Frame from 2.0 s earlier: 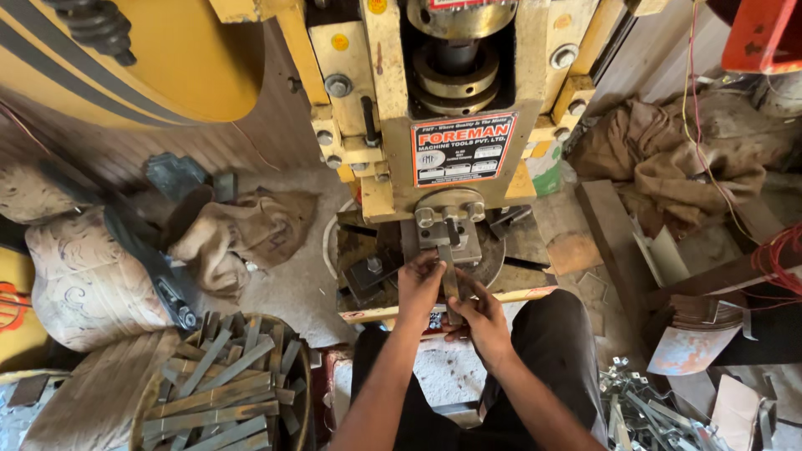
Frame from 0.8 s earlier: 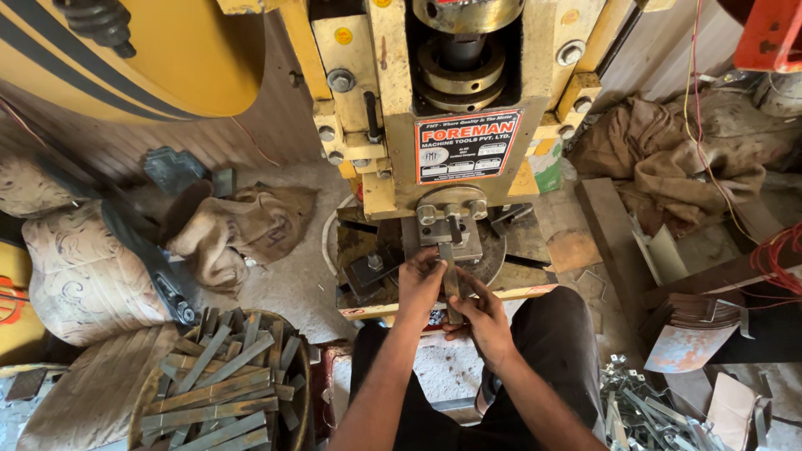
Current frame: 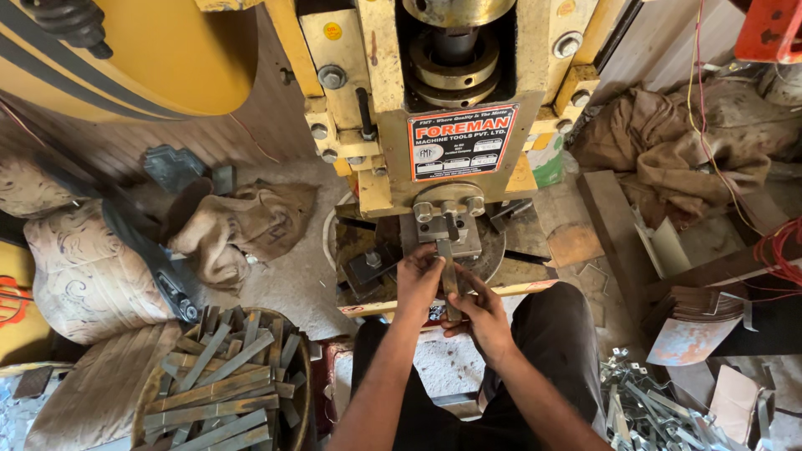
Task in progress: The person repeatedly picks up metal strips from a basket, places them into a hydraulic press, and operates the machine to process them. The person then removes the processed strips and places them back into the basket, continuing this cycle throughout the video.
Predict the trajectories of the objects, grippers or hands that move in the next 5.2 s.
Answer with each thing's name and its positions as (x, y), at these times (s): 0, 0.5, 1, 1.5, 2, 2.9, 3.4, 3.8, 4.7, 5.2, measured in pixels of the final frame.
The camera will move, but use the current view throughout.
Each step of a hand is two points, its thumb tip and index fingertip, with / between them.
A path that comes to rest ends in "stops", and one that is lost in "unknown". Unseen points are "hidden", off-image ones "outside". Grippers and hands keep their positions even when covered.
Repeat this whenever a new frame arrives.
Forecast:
flat metal strip: (449, 281) (448, 280) (449, 280) (449, 295) (456, 321) (443, 262) (443, 256) (442, 255) (444, 257) (439, 355)
left hand: (442, 260)/(441, 251) (442, 258)/(442, 249) (441, 258)/(440, 250) (442, 273)/(438, 265) (451, 314)/(449, 303) (439, 257)/(443, 253) (440, 246)/(444, 248) (439, 244)/(444, 245) (439, 248)/(443, 248) (418, 298)/(457, 299)
right hand: (452, 296)/(455, 268) (452, 295)/(455, 267) (453, 293)/(455, 268) (452, 311)/(453, 282) (460, 355)/(462, 333) (447, 266)/(453, 253) (448, 251)/(453, 246) (448, 251)/(453, 244) (451, 251)/(451, 250) (457, 413)/(449, 403)

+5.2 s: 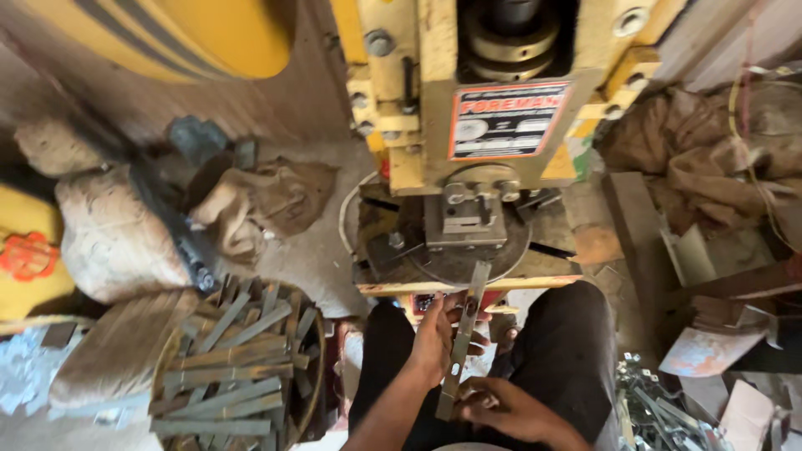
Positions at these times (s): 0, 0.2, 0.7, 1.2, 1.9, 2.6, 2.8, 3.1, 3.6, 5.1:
flat metal strip: (462, 341) (388, 389) outside outside hidden hidden hidden hidden hidden hidden
flat metal strip: hidden hidden hidden hidden (450, 322) (471, 292) (460, 281) (460, 284) (458, 284) (452, 271)
left hand: (436, 293)/(473, 297) (393, 330)/(421, 323) outside (197, 434)/outside (426, 324)/(419, 302) (462, 289)/(466, 278) (460, 275)/(459, 263) (458, 273)/(457, 256) (456, 271)/(456, 258) (451, 271)/(453, 262)
right hand: (467, 410)/(458, 401) (465, 393)/(448, 378) (424, 385)/(421, 378) (419, 395)/(416, 384) (479, 396)/(472, 350) (482, 344)/(490, 317) (465, 315)/(470, 288) (467, 313)/(472, 286) (464, 314)/(468, 286) (459, 279)/(461, 267)

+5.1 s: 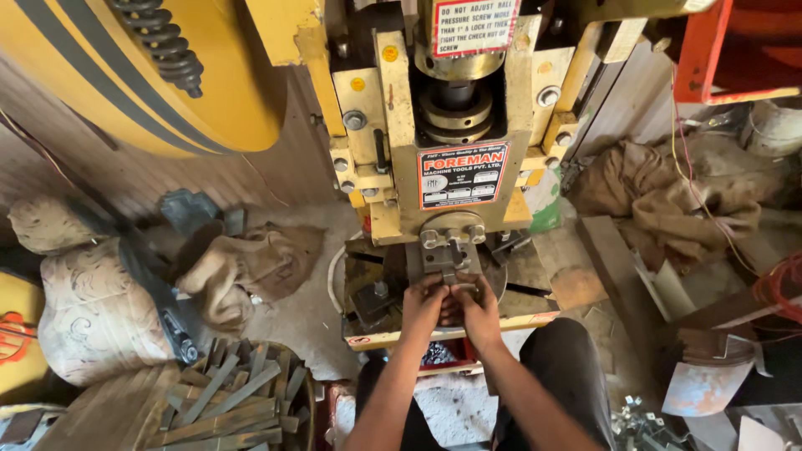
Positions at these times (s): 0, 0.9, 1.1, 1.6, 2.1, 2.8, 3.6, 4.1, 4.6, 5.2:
flat metal strip: (449, 281) (452, 265) (451, 264) (448, 260) (450, 358) hidden hidden hidden hidden hidden
flat metal strip: hidden hidden hidden hidden hidden hidden hidden hidden (309, 369) (467, 333)
left hand: (448, 280)/(449, 272) (446, 267)/(449, 263) (446, 268)/(450, 266) (443, 267)/(445, 266) (462, 345)/(465, 345) outside/(210, 438) outside/(204, 432) (244, 428)/(240, 410) (310, 367)/(294, 346) (459, 306)/(453, 289)
right hand: (456, 288)/(456, 276) (459, 269)/(460, 263) (458, 268)/(459, 263) (456, 261)/(454, 263) (459, 397)/(457, 401) (418, 400)/(410, 394) (439, 392)/(431, 388) (451, 393)/(442, 391) (445, 395)/(434, 384) (486, 390)/(477, 376)

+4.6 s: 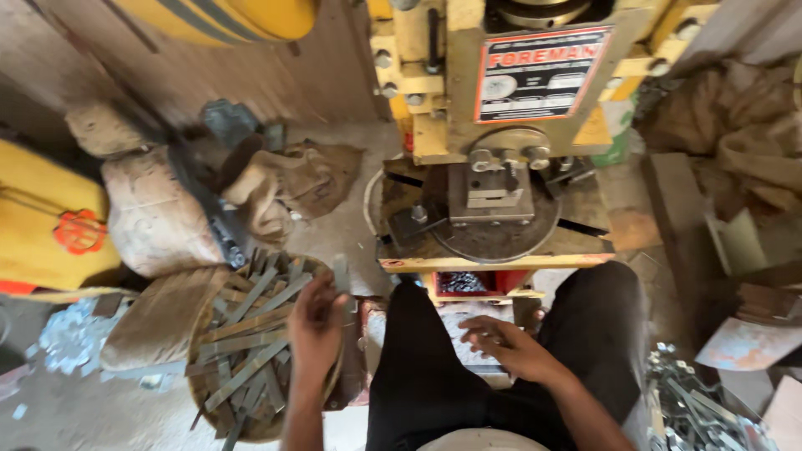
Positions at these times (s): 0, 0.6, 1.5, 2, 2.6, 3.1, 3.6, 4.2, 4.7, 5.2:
flat metal strip: (341, 301) (511, 283) (497, 249) (496, 245) (497, 242) (500, 242) (495, 218) (493, 210) (491, 210) (491, 219)
left hand: (342, 299)/(327, 278) (494, 254)/(490, 237) (487, 218)/(487, 218) (488, 216)/(489, 217) (486, 214)/(488, 216) (488, 212)/(489, 219) (484, 220)/(491, 225) (481, 209)/(487, 217) (481, 208)/(487, 218) (484, 218)/(490, 226)
right hand: (472, 339)/(461, 329) (514, 339)/(505, 325) (494, 262)/(499, 233) (495, 260)/(501, 231) (494, 257)/(500, 229) (495, 259)/(502, 236) (492, 224)/(496, 217) (490, 213)/(495, 211) (491, 213)/(496, 212) (496, 224)/(496, 221)

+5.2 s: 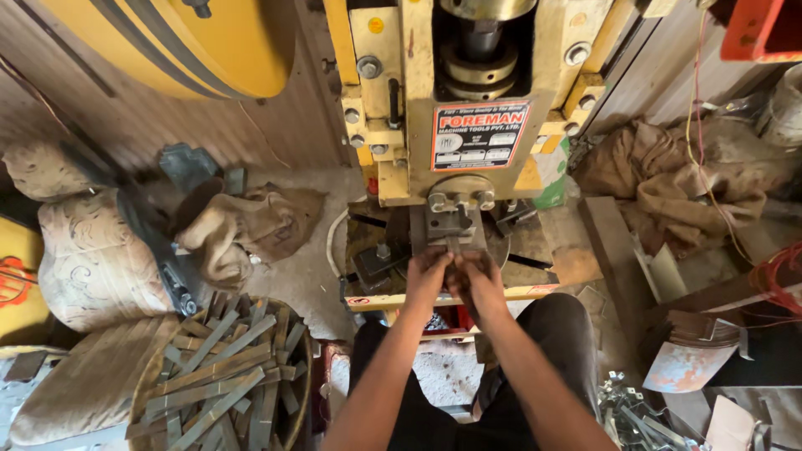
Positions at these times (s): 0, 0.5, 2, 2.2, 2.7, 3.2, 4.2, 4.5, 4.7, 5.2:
flat metal strip: (452, 257) (353, 358) hidden hidden outside hidden hidden hidden hidden hidden
flat metal strip: hidden hidden (476, 325) (473, 297) (471, 300) (446, 294) (452, 305) (460, 305) (455, 307) (451, 286)
left hand: (450, 254)/(456, 261) (394, 365)/(392, 363) (460, 313)/(456, 288) (524, 376)/(526, 353) (559, 407)/(564, 382) (572, 408)/(585, 384) (464, 340)/(447, 308) (475, 335)/(458, 299) (467, 321)/(463, 299) (448, 276)/(449, 262)
right hand: (461, 259)/(461, 256) (467, 371)/(459, 364) (478, 391)/(473, 393) (486, 379)/(479, 374) (469, 373)/(463, 355) (465, 379)/(458, 355) (458, 347)/(458, 324) (459, 351)/(459, 325) (463, 357)/(463, 329) (458, 304)/(459, 276)

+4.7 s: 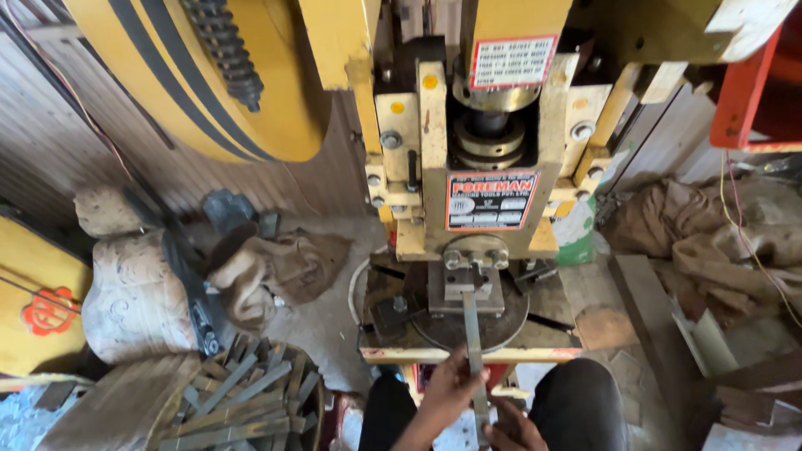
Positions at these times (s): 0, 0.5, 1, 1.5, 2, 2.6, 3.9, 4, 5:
flat metal strip: (475, 361) (471, 339) (470, 340) (474, 338) (470, 332) (470, 333) (469, 303) (466, 303) outside
left hand: (487, 377)/(482, 353) (468, 328)/(469, 314) (464, 319)/(463, 310) (470, 317)/(466, 306) (466, 317)/(463, 308) (463, 316)/(462, 311) (461, 304)/(469, 304) (461, 302)/(468, 303) outside
right hand: (483, 416)/(483, 385) (478, 358)/(479, 329) (478, 364)/(478, 337) (481, 360)/(484, 334) (478, 359)/(479, 333) (474, 360)/(478, 334) (472, 307)/(473, 306) (476, 305)/(474, 303) (481, 407)/(473, 408)

